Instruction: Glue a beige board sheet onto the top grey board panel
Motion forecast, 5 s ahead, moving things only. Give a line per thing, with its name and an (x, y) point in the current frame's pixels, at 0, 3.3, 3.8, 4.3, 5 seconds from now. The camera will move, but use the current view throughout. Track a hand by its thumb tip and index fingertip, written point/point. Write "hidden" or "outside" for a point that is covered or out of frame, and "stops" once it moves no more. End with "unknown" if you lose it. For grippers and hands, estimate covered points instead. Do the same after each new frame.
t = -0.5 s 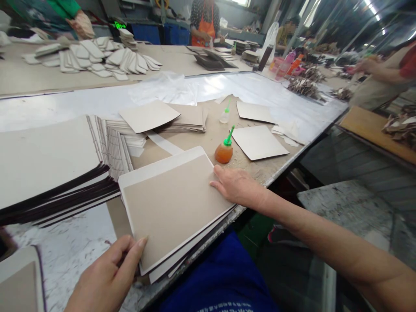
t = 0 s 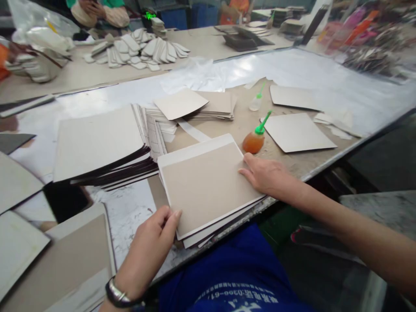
grey board panel with beige sheet: (209, 187) (204, 184) (204, 184) (204, 184) (217, 181)

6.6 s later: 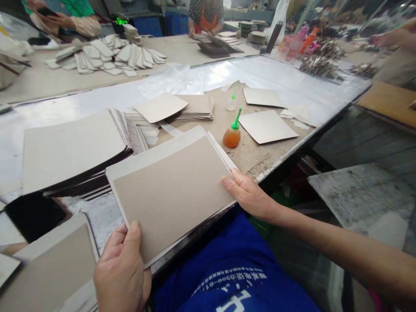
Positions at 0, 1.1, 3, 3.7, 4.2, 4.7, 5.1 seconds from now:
grey board panel with beige sheet: (170, 192) (190, 180) (193, 182) (197, 184) stops
left hand: (138, 221)/(142, 218) (149, 207)/(153, 201) (190, 220)/(184, 201) (183, 218)/(149, 204) (187, 219)/(150, 204) (188, 218)/(151, 202) (187, 218)/(146, 207)
right hand: (222, 178)/(220, 182) (222, 172)/(218, 168) (209, 146)/(211, 151) (169, 159)/(173, 157) stops

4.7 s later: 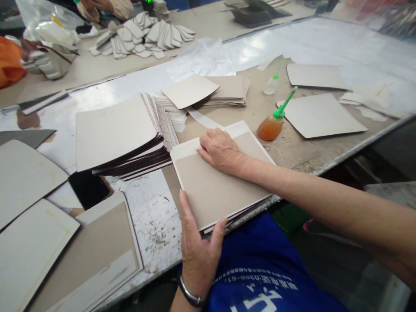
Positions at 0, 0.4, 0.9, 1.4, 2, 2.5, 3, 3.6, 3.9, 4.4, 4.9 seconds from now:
grey board panel with beige sheet: (222, 177) (223, 176) (223, 177) (220, 173) (228, 170) (226, 168) (226, 168) (224, 168) (225, 174) stops
left hand: (218, 218)/(182, 196) (218, 217)/(177, 199) (216, 219)/(187, 199) (216, 218)/(216, 199) (222, 201)/(215, 173) (221, 197)/(214, 174) (221, 197)/(213, 174) (222, 197)/(213, 175) (211, 194)/(212, 175) (200, 191)/(202, 172) (199, 192)/(207, 172)
right hand: (199, 150)/(202, 145) (200, 149)/(203, 145) (200, 149)/(203, 145) (209, 141)/(211, 141) (292, 169)/(285, 161) (296, 185)/(285, 179) (298, 185)/(284, 183) (298, 186)/(283, 184) (297, 188)/(282, 182) (296, 190)/(278, 179) (295, 189)/(279, 178)

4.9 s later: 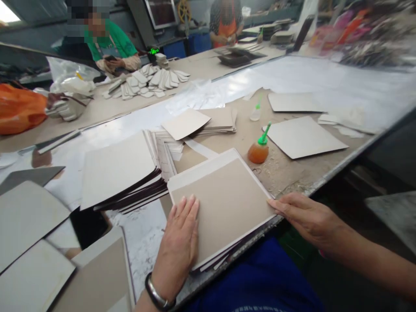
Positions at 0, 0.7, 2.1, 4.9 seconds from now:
amber glue bottle with green nozzle: (258, 152) (258, 152) (258, 152) (272, 232)
left hand: (193, 223)/(200, 203) (211, 232)/(201, 202) (232, 213)/(210, 176) outside/(211, 266)
right hand: (284, 215)/(267, 204) (220, 186)/(219, 167) (221, 182)/(214, 162) (279, 270)/(276, 210)

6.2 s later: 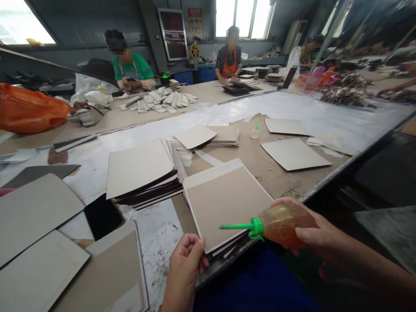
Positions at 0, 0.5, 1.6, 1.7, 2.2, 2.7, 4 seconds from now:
amber glue bottle with green nozzle: (283, 225) (273, 224) (260, 224) (261, 224) (280, 220) (273, 227) (309, 217)
left hand: (206, 237)/(202, 248) (206, 238)/(203, 249) (204, 240)/(203, 250) (204, 240)/(203, 250) (207, 241)/(203, 250) (209, 241)/(204, 249) (217, 241)/(208, 246)
right hand: (297, 233)/(272, 208) (273, 229)/(269, 207) (251, 229)/(258, 212) (252, 229)/(258, 212) (270, 223)/(277, 207) (268, 234)/(272, 215) (305, 220)/(308, 206)

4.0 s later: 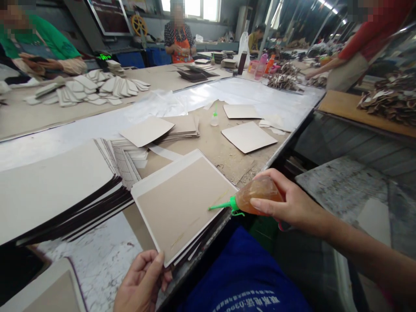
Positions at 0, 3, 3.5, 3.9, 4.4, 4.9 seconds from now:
amber glue bottle with green nozzle: (255, 196) (215, 94) (216, 133) (214, 135) (212, 124) (212, 124)
translucent white strip: (165, 153) (165, 153) (165, 153) (159, 142) (143, 114) (162, 191)
left hand: (169, 250)/(163, 256) (158, 157)/(157, 163) unknown
right hand: (251, 201)/(256, 185) (209, 105)/(211, 97) (210, 140)/(216, 134) (210, 143)/(213, 134) (228, 126)/(228, 128) (165, 157)/(175, 165)

